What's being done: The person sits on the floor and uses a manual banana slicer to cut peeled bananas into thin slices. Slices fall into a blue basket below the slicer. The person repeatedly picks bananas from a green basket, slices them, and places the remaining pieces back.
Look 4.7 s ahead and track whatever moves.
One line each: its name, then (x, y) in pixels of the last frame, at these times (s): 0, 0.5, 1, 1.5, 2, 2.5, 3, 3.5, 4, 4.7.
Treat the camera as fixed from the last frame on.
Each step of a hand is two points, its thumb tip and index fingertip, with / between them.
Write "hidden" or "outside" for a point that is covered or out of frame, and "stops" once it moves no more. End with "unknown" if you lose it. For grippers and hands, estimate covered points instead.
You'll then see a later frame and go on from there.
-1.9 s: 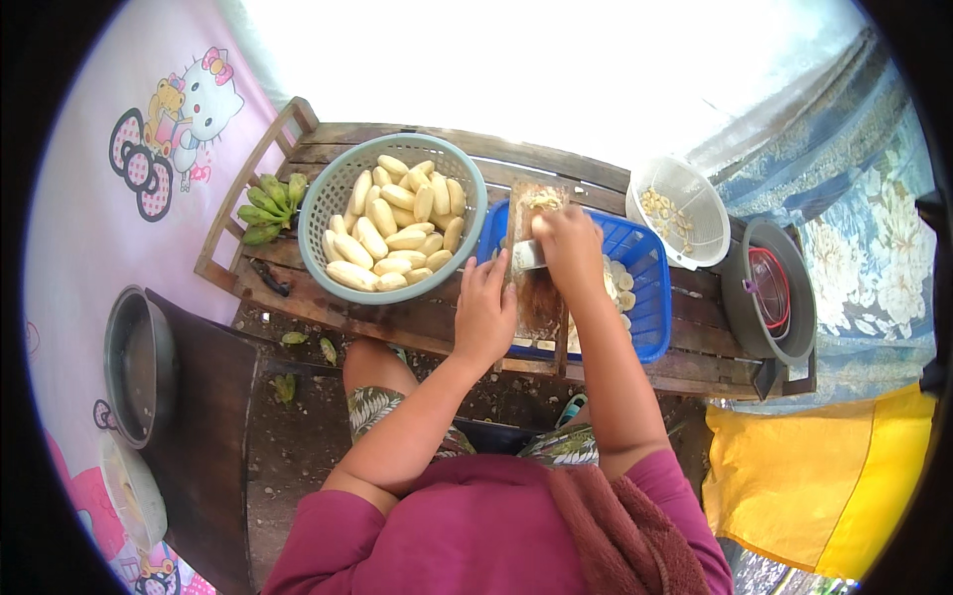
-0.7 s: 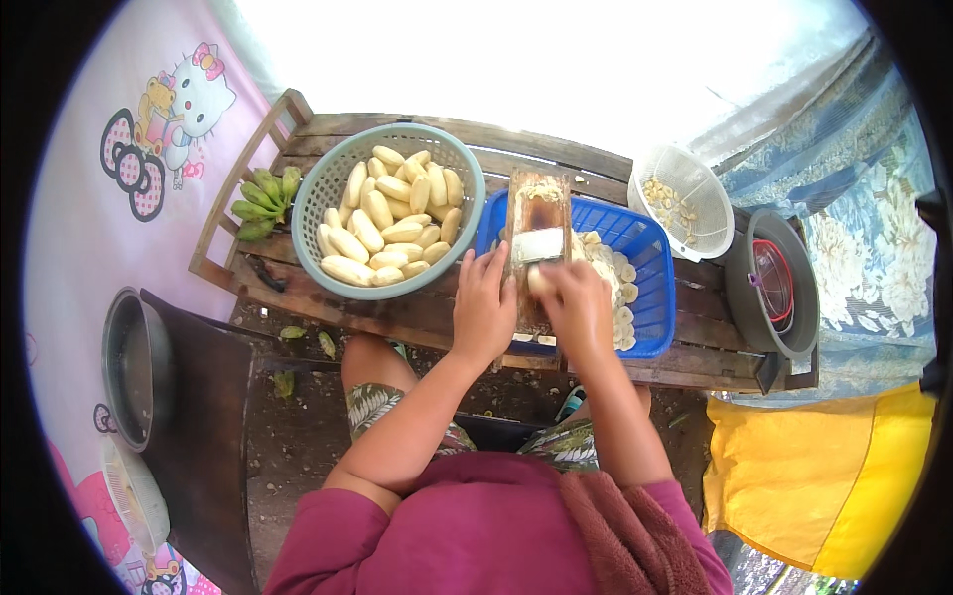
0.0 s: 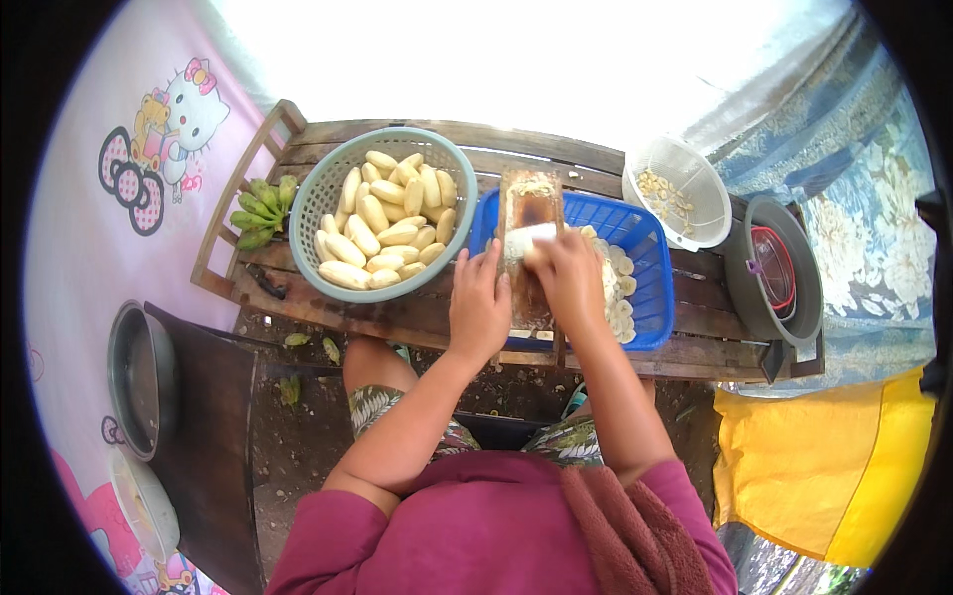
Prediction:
short peeled banana piece: (533, 256) (533, 274) (532, 219) (535, 198) (536, 218) (536, 252) (544, 279) (543, 296) (537, 298) (536, 219)
right hand: (536, 263)/(538, 246) (539, 282)/(540, 261) (536, 226)/(537, 214) (539, 209)/(538, 199) (543, 235)/(543, 222) (544, 260)/(541, 243) (553, 286)/(550, 267) (550, 299)/(546, 280) (543, 300)/(541, 281) (537, 236)/(541, 218)

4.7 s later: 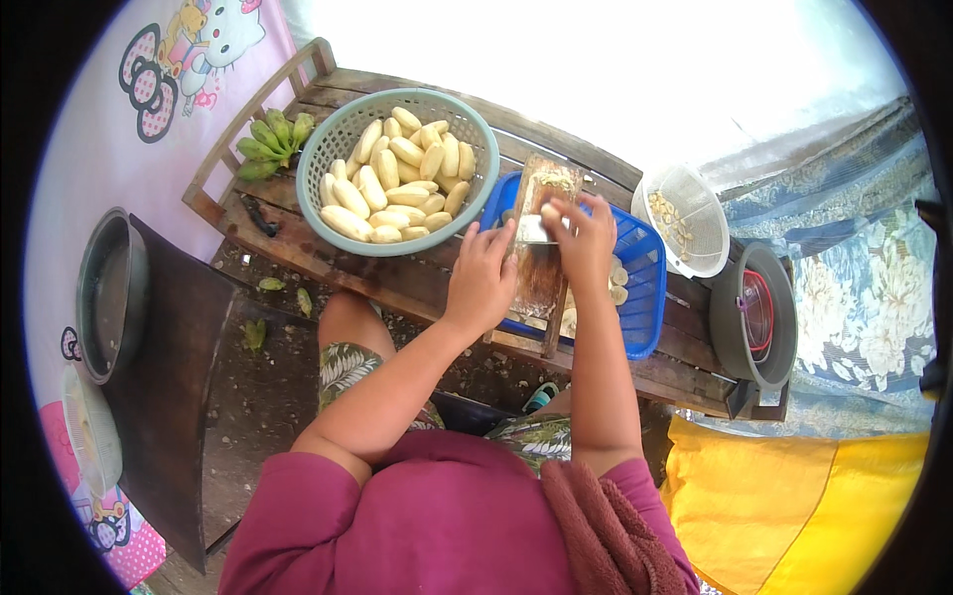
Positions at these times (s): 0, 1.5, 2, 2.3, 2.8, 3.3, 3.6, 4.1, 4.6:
short peeled banana piece: (549, 211) (557, 199) (554, 220) (547, 272) (556, 208) (541, 290) (556, 211) (551, 208) (543, 221)
right hand: (547, 227)/(554, 211) (555, 208)/(561, 197) (553, 225)/(560, 215) (545, 273)/(551, 255) (553, 213)/(560, 200) (541, 291)/(545, 275) (551, 216)/(558, 206) (547, 214)/(555, 205) (537, 227)/(544, 219)

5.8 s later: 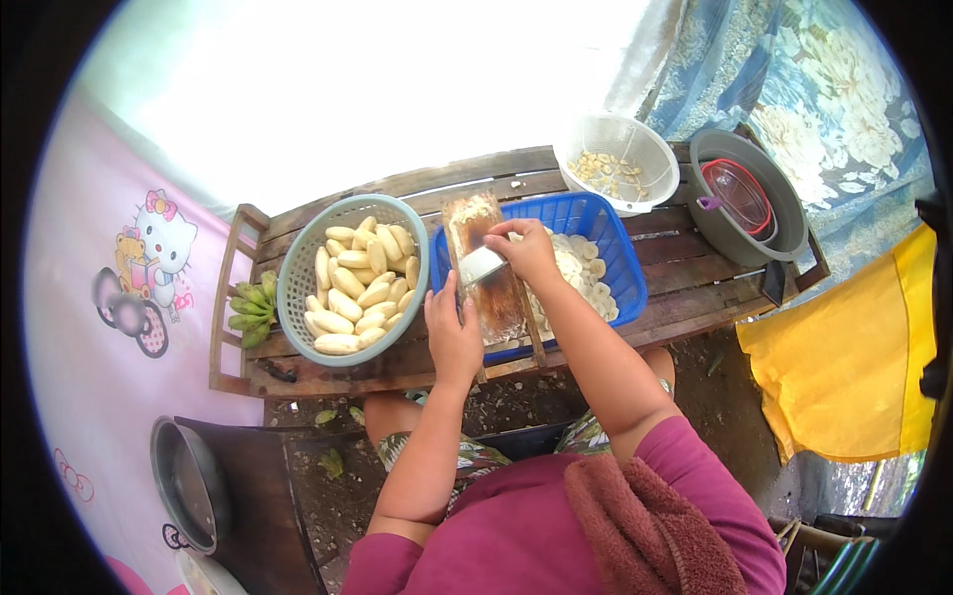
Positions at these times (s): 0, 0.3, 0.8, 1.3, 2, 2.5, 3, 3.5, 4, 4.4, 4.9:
wooden slicer with metal blade: (484, 272) (483, 272) (485, 273) (424, 256) (382, 250) (458, 267) (461, 264) (502, 269) stops
whole peeled banana: hidden hidden hidden hidden hidden hidden hidden hidden hidden (356, 257) (517, 251)
left hand: (469, 303)/(452, 274) (469, 303)/(451, 275) (462, 295)/(449, 284) (391, 269)/(382, 255) (357, 265)/(358, 253) (433, 282)/(431, 271) (437, 287)/(431, 277) (492, 283)/(481, 272) (386, 289)/(381, 279) (376, 263)/(373, 261) (503, 247)/(507, 255)
right hand: (484, 243)/(491, 237) (491, 250)/(494, 243) (597, 136)/(596, 131) (533, 259)/(528, 240) (541, 296)/(528, 292) (578, 301)/(565, 294) (511, 272)/(500, 266) (587, 240)/(584, 238) (567, 263)/(566, 256) (557, 245)/(552, 235) (514, 264)/(519, 219)

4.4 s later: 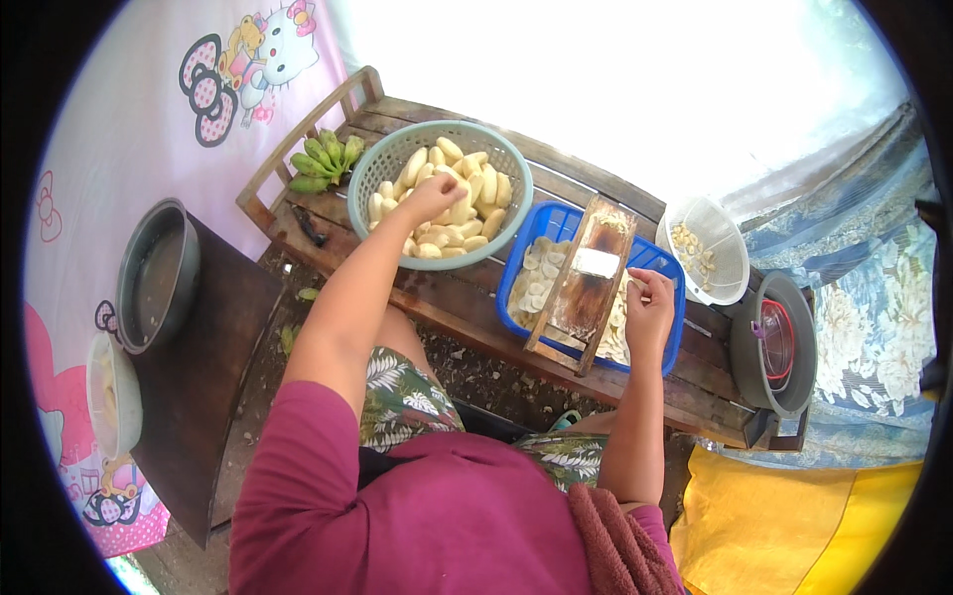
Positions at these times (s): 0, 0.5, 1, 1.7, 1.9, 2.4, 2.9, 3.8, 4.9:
whole peeled banana: (451, 177) (602, 265) (613, 282) (600, 313) (629, 236) (625, 231) (622, 231) (593, 302) (605, 263)
left hand: (467, 194)/(462, 190) (596, 255)/(591, 263) (564, 292)/(562, 256) (562, 292)/(562, 258) stops
right hand: (630, 281)/(631, 272) (595, 273)/(619, 241) (597, 297)/(622, 263) (596, 312)/(621, 280) (617, 250)/(641, 228) (614, 248)/(636, 223) (610, 247)/(634, 225) (586, 309)/(610, 279) (595, 277)/(618, 250)

